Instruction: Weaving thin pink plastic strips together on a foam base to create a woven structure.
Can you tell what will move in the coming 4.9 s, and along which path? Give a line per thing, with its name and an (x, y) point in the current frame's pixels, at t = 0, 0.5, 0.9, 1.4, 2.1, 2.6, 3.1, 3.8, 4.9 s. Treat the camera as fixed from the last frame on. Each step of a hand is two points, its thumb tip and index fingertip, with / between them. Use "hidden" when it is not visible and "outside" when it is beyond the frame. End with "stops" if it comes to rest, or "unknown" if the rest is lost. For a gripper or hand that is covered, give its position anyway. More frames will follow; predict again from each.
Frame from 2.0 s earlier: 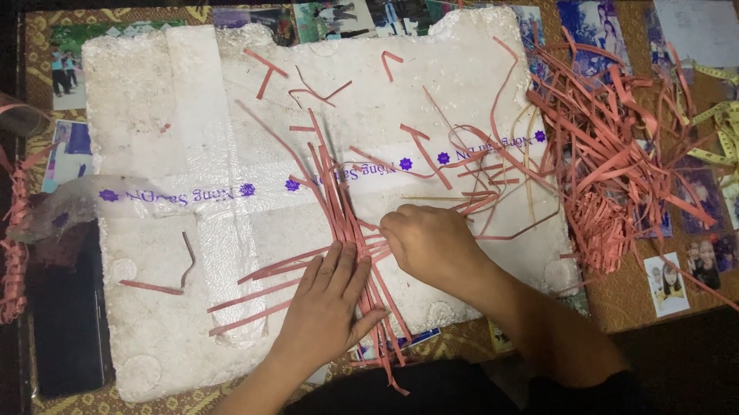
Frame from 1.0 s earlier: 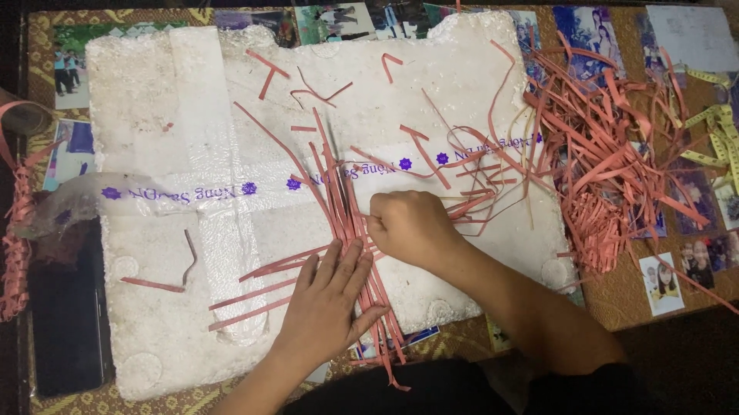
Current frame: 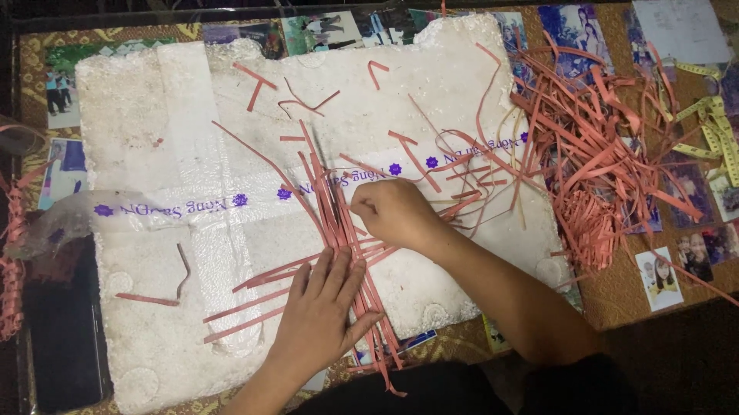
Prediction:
thin pink plastic strip: (430, 227) (429, 230) (430, 230) (429, 226) (416, 233) (415, 224) (424, 225) (418, 220) (397, 226)
right hand: (353, 204)/(360, 217) (356, 218)/(354, 224) (357, 222)/(359, 231) (357, 218)/(354, 225) (347, 226)/(355, 221) (341, 223)/(345, 220) (363, 223)/(364, 218) (357, 211)/(349, 215) (387, 222)/(383, 224)

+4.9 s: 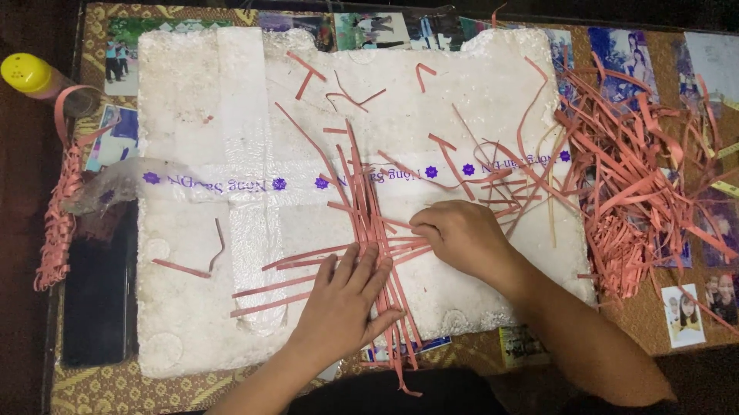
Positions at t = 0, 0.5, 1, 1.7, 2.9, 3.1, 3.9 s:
thin pink plastic strip: (427, 231) (391, 221) (399, 218) (354, 230) (359, 239) stops
right hand: (418, 225)/(413, 227) (385, 210)/(378, 211) (423, 223)/(419, 213) (381, 220)/(383, 229) (397, 226)/(383, 229) (404, 237)/(381, 224) (387, 237)/(380, 226)

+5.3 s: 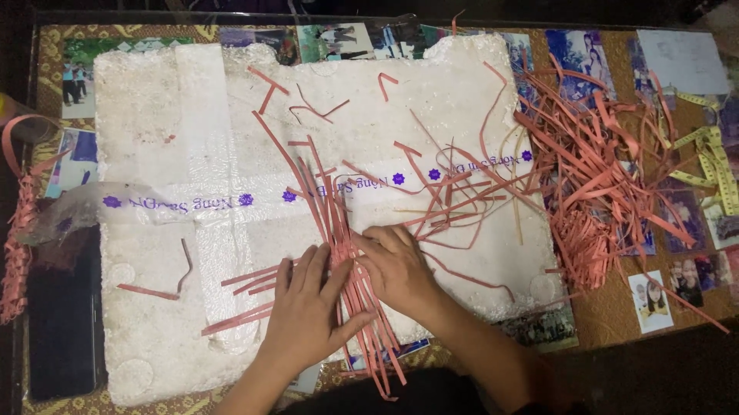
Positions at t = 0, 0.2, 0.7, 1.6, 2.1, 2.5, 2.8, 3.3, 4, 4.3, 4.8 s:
long pink plastic strip: hidden hidden hidden hidden (588, 133) outside (606, 237) (504, 247) (459, 228) (449, 224) (450, 224)
left hand: (371, 312)/(349, 259) (355, 287)/(341, 250) (357, 288)/(344, 253) (354, 298)/(347, 259) (354, 297)/(347, 258) (355, 298)/(348, 259) (359, 296)/(350, 258) stops
right hand: (362, 256)/(352, 235) (361, 256)/(349, 239) (360, 257)/(351, 244) (473, 159)/(472, 143) (580, 133)/(574, 128) outside (590, 201)/(594, 177) (463, 273)/(459, 250) (396, 236)/(382, 233) (382, 225)/(369, 227) (385, 224)/(371, 228)

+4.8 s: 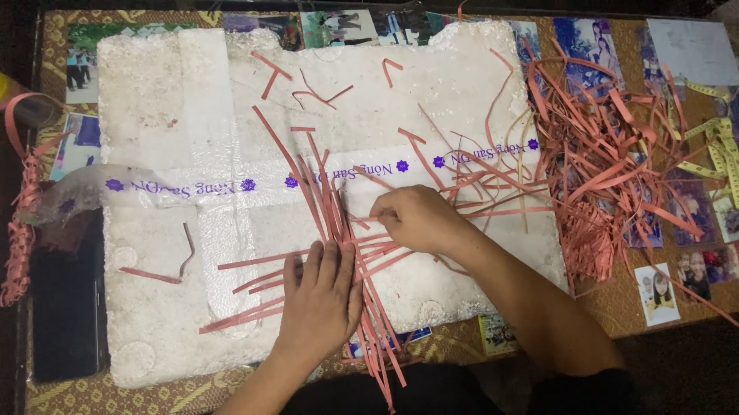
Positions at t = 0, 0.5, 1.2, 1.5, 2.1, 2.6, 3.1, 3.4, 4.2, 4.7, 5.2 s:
long pink plastic strip: (453, 214) (453, 212) (453, 207) (454, 206) (455, 233) (457, 237) (449, 235) (444, 217) (448, 209) (450, 207) (442, 213)
right hand: (387, 215)/(373, 218) (366, 212)/(360, 220) (370, 221)/(363, 226) (371, 222)/(363, 227) (373, 219)/(367, 229) (368, 213)/(375, 224) (364, 205)/(361, 215) (352, 209)/(347, 218) (353, 219)/(349, 224) (353, 218)/(352, 225) (364, 212)/(366, 226)

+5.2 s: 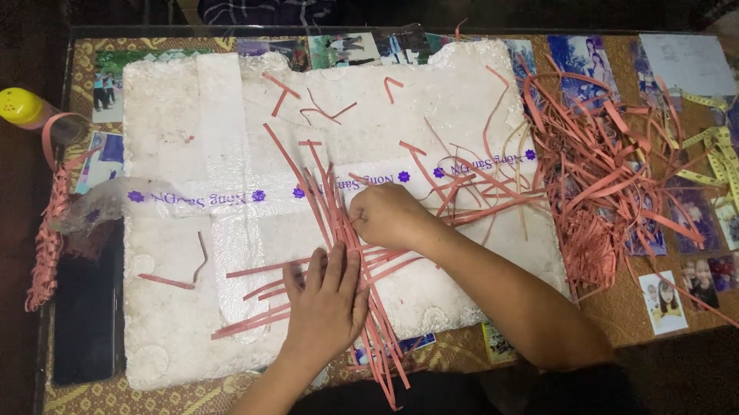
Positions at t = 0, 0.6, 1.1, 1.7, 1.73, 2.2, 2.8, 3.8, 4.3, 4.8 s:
long pink plastic strip: (442, 219) (448, 219) (457, 226) (452, 224) (455, 224) (454, 232) (450, 235) (457, 254) (444, 227) (441, 228)
right hand: (368, 219)/(369, 232) (364, 218)/(362, 234) (364, 217)/(352, 228) (368, 224)/(363, 228) (367, 226)/(362, 229) (355, 219)/(353, 225) (346, 227)/(343, 222) (358, 230)/(355, 217) (348, 215)/(349, 226) (345, 227)/(344, 227)

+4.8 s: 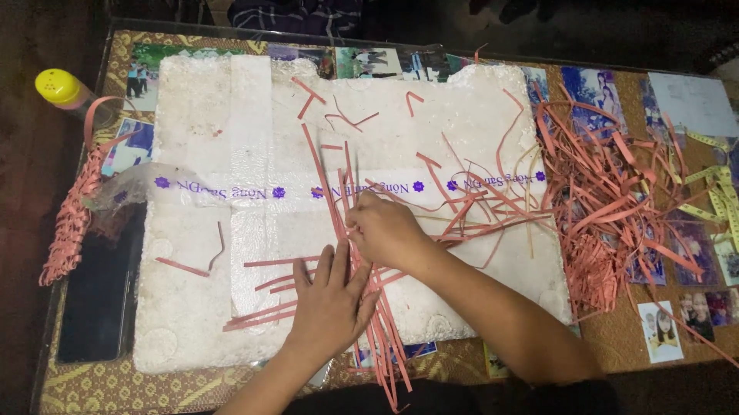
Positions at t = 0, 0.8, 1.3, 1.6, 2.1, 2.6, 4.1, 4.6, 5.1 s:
long pink plastic strip: (450, 239) (448, 234) (448, 237) (449, 237) (446, 238) (447, 232) (432, 232) (440, 232) (441, 229)
right hand: (356, 230)/(355, 230) (358, 225)/(354, 236) (355, 232)/(348, 238) (355, 234)/(345, 230) (348, 226)/(349, 231) (350, 235)/(350, 244) (335, 242)/(335, 250) (354, 241)/(356, 239) (332, 220)/(332, 221)

